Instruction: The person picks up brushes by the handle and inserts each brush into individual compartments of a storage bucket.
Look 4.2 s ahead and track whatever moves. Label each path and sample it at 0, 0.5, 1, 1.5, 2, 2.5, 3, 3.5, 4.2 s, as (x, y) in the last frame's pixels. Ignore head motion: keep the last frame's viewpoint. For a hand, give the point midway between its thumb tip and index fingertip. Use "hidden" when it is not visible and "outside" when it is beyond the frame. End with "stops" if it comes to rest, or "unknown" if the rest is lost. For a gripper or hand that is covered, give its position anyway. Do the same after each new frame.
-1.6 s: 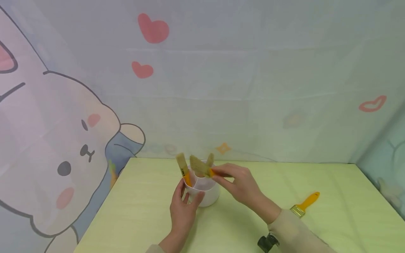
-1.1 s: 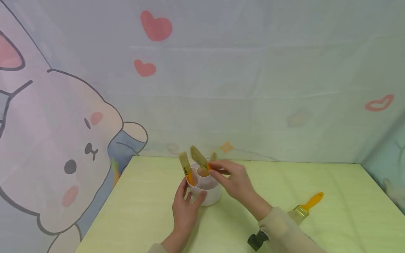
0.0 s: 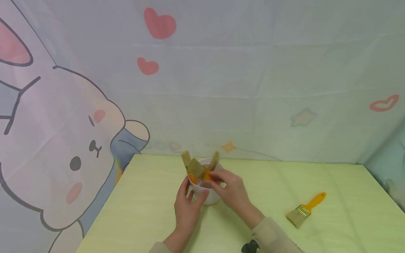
left hand: (197, 179) (197, 180) (197, 178) (196, 179) (194, 184) (202, 190) (201, 187) (198, 184) (197, 180)
right hand: (207, 176) (203, 178) (207, 179) (221, 177) (233, 178) (246, 180) (257, 186) (273, 189) (298, 194)

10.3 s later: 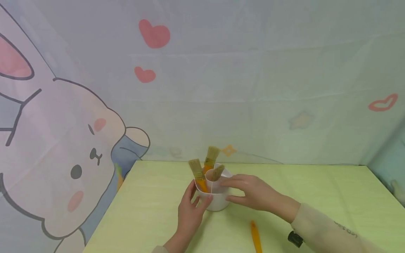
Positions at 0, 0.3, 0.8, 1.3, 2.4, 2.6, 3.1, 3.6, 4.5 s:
orange-handled paint brush: (256, 240) (256, 240) (256, 240) (256, 240) (259, 252) (259, 252) (259, 252) outside (240, 214)
right hand: (221, 189) (230, 192) (243, 207) (248, 226) (251, 244) (251, 245) (255, 247) (251, 248) (244, 207)

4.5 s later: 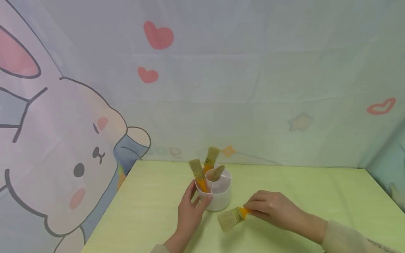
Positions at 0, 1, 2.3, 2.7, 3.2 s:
orange-handled paint brush: (240, 214) (218, 175) (215, 177) (217, 180) (212, 188)
right hand: (243, 207) (220, 176) (217, 179) (218, 180) (215, 182)

